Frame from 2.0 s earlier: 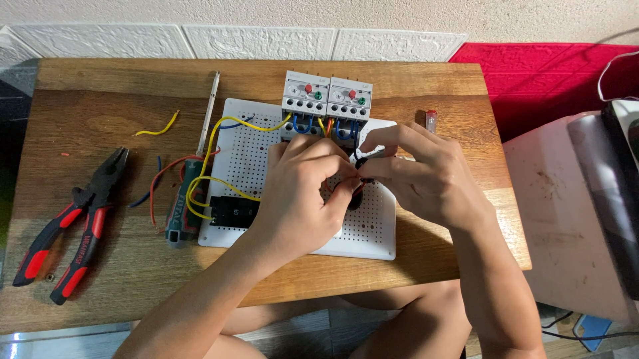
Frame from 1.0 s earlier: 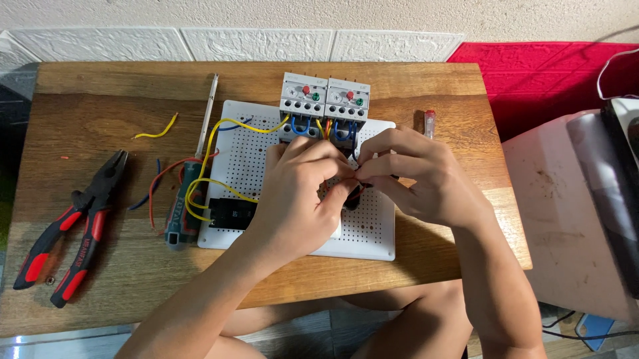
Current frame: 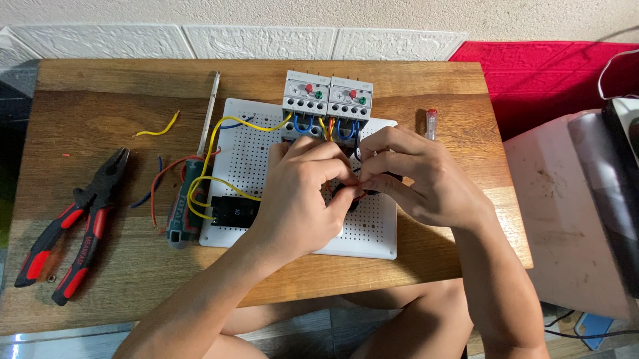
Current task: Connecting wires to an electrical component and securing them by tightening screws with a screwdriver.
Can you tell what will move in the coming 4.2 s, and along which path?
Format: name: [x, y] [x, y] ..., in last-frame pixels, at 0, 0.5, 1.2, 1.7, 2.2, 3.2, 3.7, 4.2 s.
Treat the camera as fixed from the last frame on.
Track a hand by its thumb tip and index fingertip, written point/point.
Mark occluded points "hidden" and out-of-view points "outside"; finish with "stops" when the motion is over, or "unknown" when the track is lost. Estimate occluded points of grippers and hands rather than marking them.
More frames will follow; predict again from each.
red wire: [362, 189] [361, 189] [358, 183] [356, 182] [361, 189] [358, 184] [357, 180] [354, 179]
right hand: [368, 183]/[364, 181] [386, 210]/[390, 162] [383, 199]/[376, 169] [378, 196]/[373, 166] [389, 192]/[383, 161] [384, 198]/[382, 164] [382, 197]/[385, 166] [384, 193]/[389, 163]

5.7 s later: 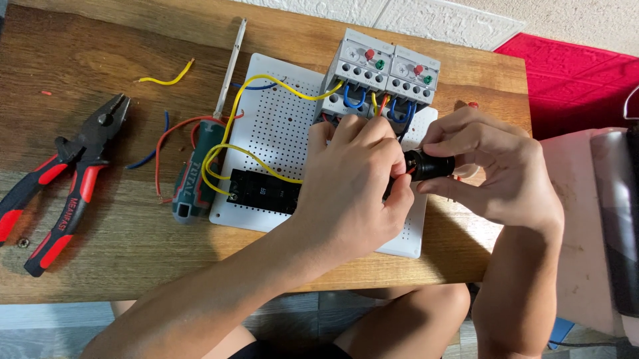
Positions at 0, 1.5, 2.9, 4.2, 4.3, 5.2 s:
red wire: [410, 172] [415, 172] [408, 185] [412, 180] stops
left hand: [403, 175]/[394, 181] [409, 173]/[400, 182] [401, 160]/[406, 160] [404, 168]/[408, 166] [407, 171]/[405, 168] [406, 169]/[405, 172]
right hand: [424, 191]/[434, 160] [437, 184]/[443, 155] [439, 185]/[431, 149] [437, 190]/[429, 152] stops

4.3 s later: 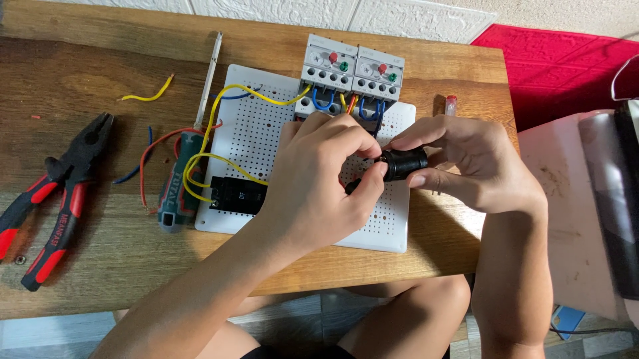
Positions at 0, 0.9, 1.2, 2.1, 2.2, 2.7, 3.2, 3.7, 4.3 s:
black lamp socket: [403, 163] [403, 164] [405, 159] [410, 161] [409, 161] [407, 163] [413, 164] [401, 179] [407, 185]
left hand: [377, 167]/[374, 165] [375, 165]/[374, 168] [373, 167]/[372, 168] [377, 190]/[383, 189] [377, 189]/[383, 191] [372, 179]/[374, 180] [374, 179]/[376, 176] [370, 178]/[368, 183] [368, 176]/[369, 184]
right hand: [414, 184]/[404, 148] [414, 187]/[403, 151] [417, 180]/[409, 143] [417, 181]/[408, 150] [417, 181]/[407, 150] [418, 187]/[408, 149] [416, 193]/[424, 156] [384, 199]/[405, 165] [390, 203]/[416, 179]

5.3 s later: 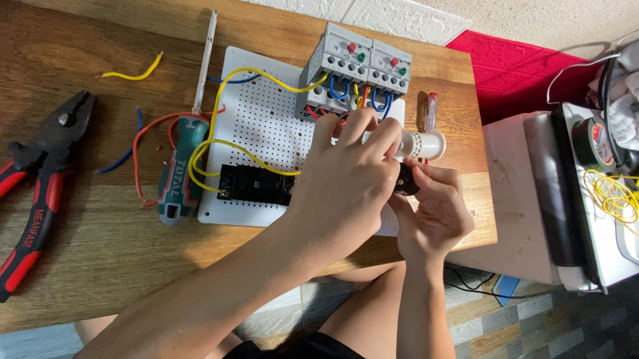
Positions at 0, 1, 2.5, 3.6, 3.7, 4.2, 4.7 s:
red wire: hidden [395, 173] [393, 177] [386, 180] [386, 180] [384, 185] [383, 188]
right hand: [385, 195]/[413, 177] [391, 193]/[415, 160] [403, 192]/[410, 156] [391, 198]/[412, 164] [391, 199]/[408, 161] [389, 201]/[406, 165] [386, 206]/[404, 169]

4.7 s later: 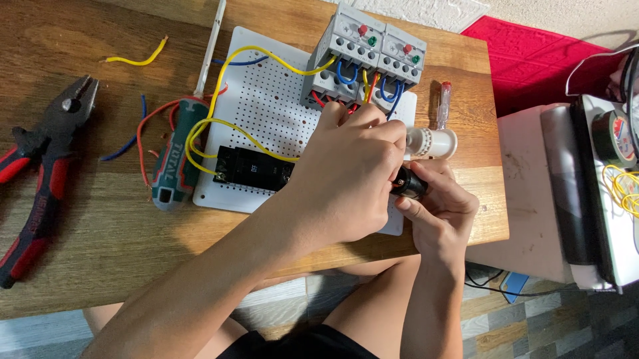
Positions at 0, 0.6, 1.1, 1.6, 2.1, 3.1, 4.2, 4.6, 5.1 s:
left hand: [384, 174]/[381, 187] [374, 175]/[382, 188] [390, 172]/[384, 161] [401, 178]/[392, 159] [391, 163]/[389, 171] [384, 171]/[383, 171] [397, 173]/[384, 178] [398, 174]/[385, 175] [392, 167]/[384, 178]

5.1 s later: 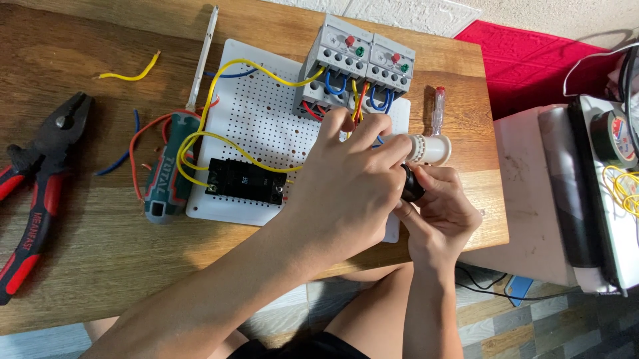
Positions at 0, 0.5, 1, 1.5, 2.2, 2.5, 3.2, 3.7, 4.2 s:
black lamp socket: [411, 184] [407, 184] [410, 181] [409, 181] [408, 183] [408, 178] [404, 176] [401, 182] [401, 192]
right hand: [393, 201]/[418, 173] [391, 200]/[415, 179] [397, 200]/[417, 175] [396, 200]/[418, 177] [395, 201]/[415, 175] [397, 196]/[414, 163] [410, 193]/[416, 164] [407, 195]/[408, 164] [382, 201]/[414, 156]

